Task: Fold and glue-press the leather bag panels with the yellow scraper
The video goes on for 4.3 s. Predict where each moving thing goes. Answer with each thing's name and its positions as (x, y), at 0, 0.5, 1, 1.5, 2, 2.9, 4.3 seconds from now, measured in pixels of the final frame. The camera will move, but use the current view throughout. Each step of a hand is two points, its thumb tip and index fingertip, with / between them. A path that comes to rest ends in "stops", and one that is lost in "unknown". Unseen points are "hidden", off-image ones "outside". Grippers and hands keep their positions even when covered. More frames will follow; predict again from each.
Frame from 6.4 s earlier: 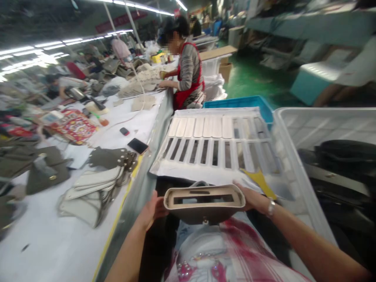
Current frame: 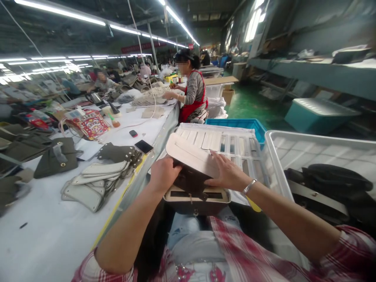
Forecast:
olive leather bag body with beige rim: (197, 201) (197, 201) (199, 204) (194, 206) (195, 208) (196, 211) (192, 206)
beige oblong panel with dark flap: (193, 158) (189, 163) (198, 181) (194, 190) (195, 193) (195, 194) (202, 192)
left hand: (180, 163)/(173, 165) (176, 168)/(171, 166) (170, 187)/(172, 186) (162, 185)/(166, 184) (170, 189)/(168, 192) (172, 192)/(169, 186) (200, 194)/(201, 196)
right hand: (206, 182)/(210, 150) (205, 183)/(205, 157) (219, 191)/(211, 172) (218, 196)/(206, 178) (218, 201)/(206, 184) (218, 201)/(206, 189) (216, 204)/(204, 187)

